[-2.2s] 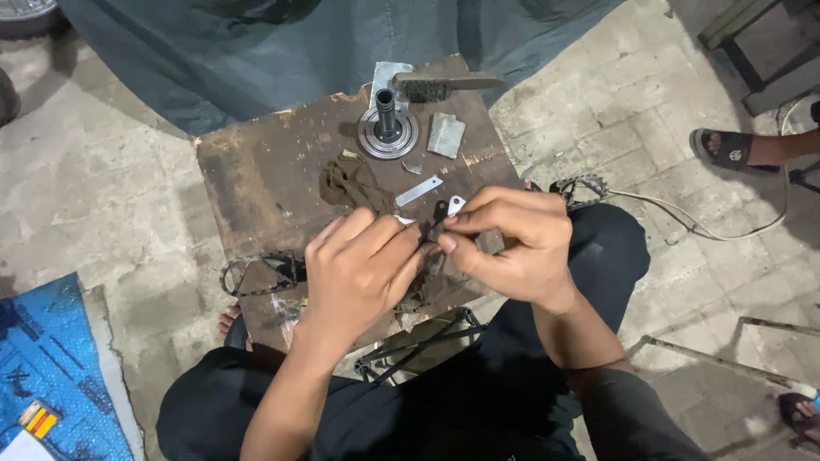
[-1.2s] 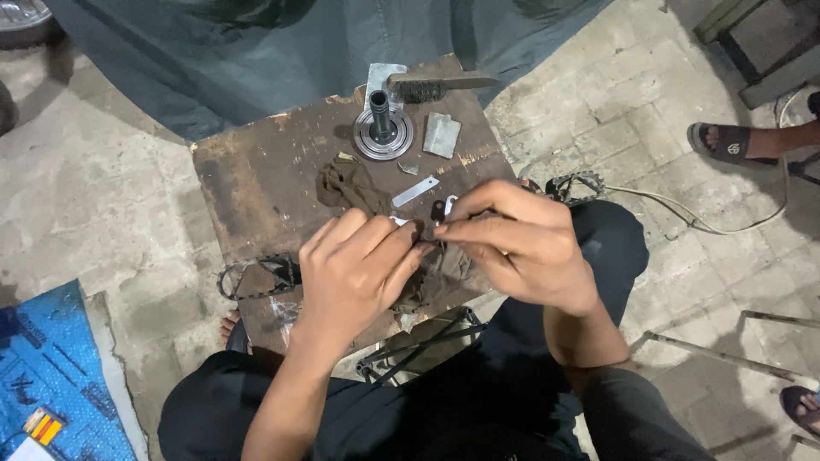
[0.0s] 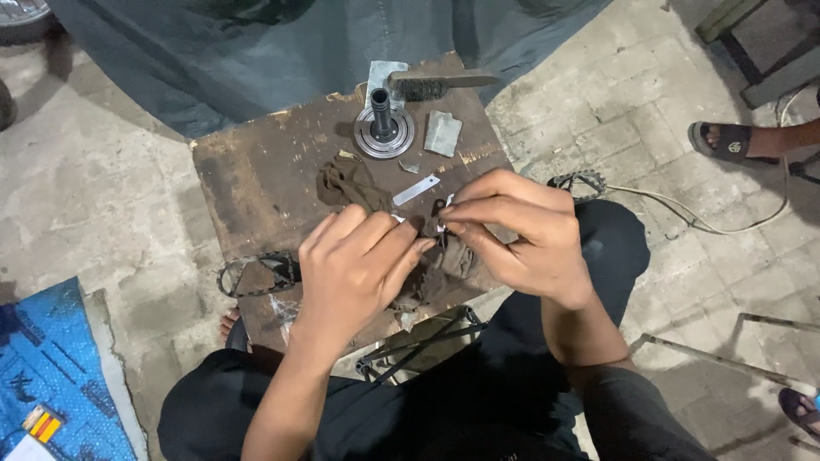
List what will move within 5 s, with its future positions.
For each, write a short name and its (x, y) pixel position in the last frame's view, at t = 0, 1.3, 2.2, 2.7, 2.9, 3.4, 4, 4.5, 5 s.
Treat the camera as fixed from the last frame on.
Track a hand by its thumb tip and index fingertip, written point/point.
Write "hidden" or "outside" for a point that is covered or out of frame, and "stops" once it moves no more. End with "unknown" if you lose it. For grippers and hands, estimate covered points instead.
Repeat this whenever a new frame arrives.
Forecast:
metal motorcycle footpeg bar with kickstand: (428, 237) (429, 237) (425, 235) (425, 235) (426, 235) (432, 243) (432, 253) (435, 258) (423, 225)
left hand: (428, 235)/(415, 234) (429, 235)/(414, 232) (426, 235)/(415, 228) (427, 234)/(416, 229) (419, 232)/(414, 228) (416, 224)/(410, 229) (399, 208)/(388, 219) (385, 220)/(367, 203) (370, 230)/(347, 217)
right hand: (456, 215)/(444, 222) (460, 208)/(449, 218) (463, 212)/(442, 230) (467, 210)/(443, 228) (464, 219)/(441, 239) (467, 153)/(459, 146) (433, 208)/(435, 204) (429, 241)/(418, 235) (425, 224)/(426, 222)

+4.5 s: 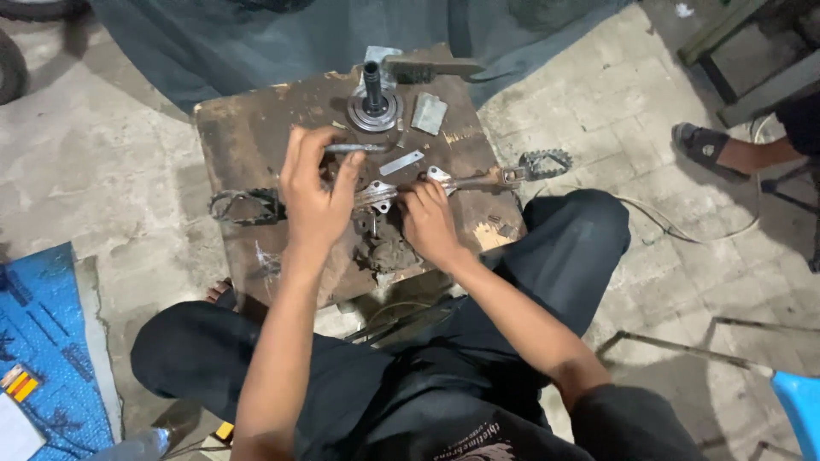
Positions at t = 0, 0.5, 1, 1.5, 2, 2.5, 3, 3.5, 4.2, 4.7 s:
metal motorcycle footpeg bar with kickstand: (402, 192) (401, 187) (404, 190) (401, 190) (397, 192) (382, 197) (383, 191) (397, 186) stops
small dark piece of sandpaper: hidden hidden hidden hidden (389, 210) (380, 208) (406, 177) (420, 178) (401, 170) (398, 175)
left hand: (358, 147)/(344, 135) (348, 176)/(329, 167) (334, 161)/(301, 154) (319, 169)/(325, 176) (346, 187)/(346, 163) (340, 193)/(328, 156) (346, 201)/(303, 158) (343, 196)/(330, 175) (341, 204)/(344, 201) (339, 204)/(345, 206)
right hand: (407, 205)/(397, 198) (406, 192)/(407, 190) (409, 190)/(406, 190) (407, 186)/(404, 185) (395, 225)/(394, 221) (392, 225)/(394, 225) (436, 179)/(432, 169) (446, 191)/(437, 186) (412, 184)/(406, 172) (399, 184)/(402, 174)

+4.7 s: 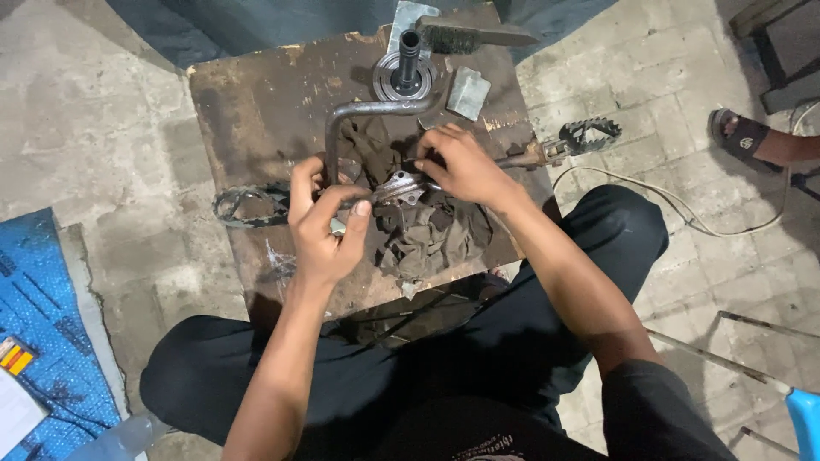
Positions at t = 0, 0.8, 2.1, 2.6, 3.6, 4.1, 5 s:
metal motorcycle footpeg bar with kickstand: (425, 183) (406, 184) (412, 196) (413, 201) (435, 202) (444, 201) (446, 203)
small dark piece of sandpaper: (418, 156) (422, 181) (418, 187) (425, 187) (425, 231) (427, 235) (426, 240)
left hand: (361, 201)/(367, 201) (363, 193)/(369, 195) (400, 244)/(409, 233) (401, 275)/(409, 272) (413, 287)/(402, 279) (399, 237)/(400, 231) (403, 241)/(404, 233)
right hand: (419, 167)/(422, 156) (414, 195)/(425, 174) (425, 191)/(429, 189) (425, 193)/(430, 189) (420, 237)/(414, 223) (419, 236)/(419, 227) (416, 234)/(416, 234)

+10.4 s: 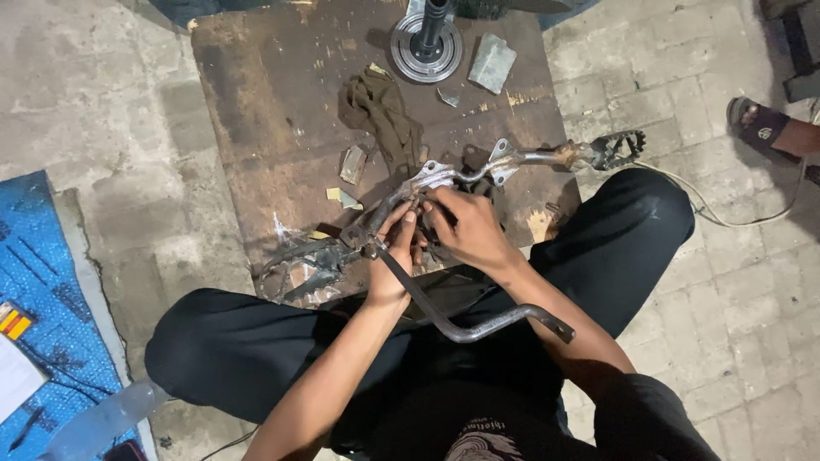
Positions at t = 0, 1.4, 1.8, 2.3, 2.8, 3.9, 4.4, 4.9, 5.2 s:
small dark piece of sandpaper: (441, 211) (437, 212) (436, 211) (435, 216) (435, 213) (432, 204) (430, 195) (430, 198) (430, 203)
left hand: (408, 218)/(411, 206) (413, 213)/(411, 205) (413, 211)/(411, 203) (412, 216)/(413, 211) (411, 218)/(411, 210) (401, 322)/(404, 283) (381, 190)/(388, 160) (379, 223)/(395, 202) (380, 215)/(391, 210)

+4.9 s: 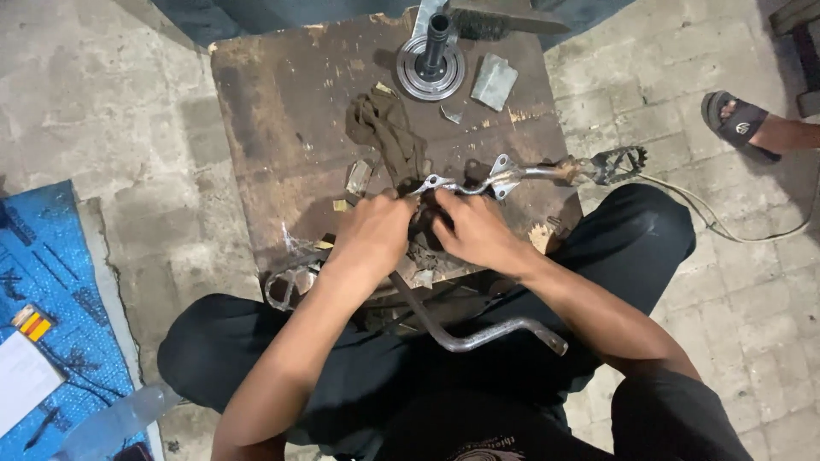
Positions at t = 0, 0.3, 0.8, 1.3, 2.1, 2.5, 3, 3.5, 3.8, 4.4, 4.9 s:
small dark piece of sandpaper: (438, 213) (438, 218) (441, 231) (447, 231) (447, 226) (449, 223) stops

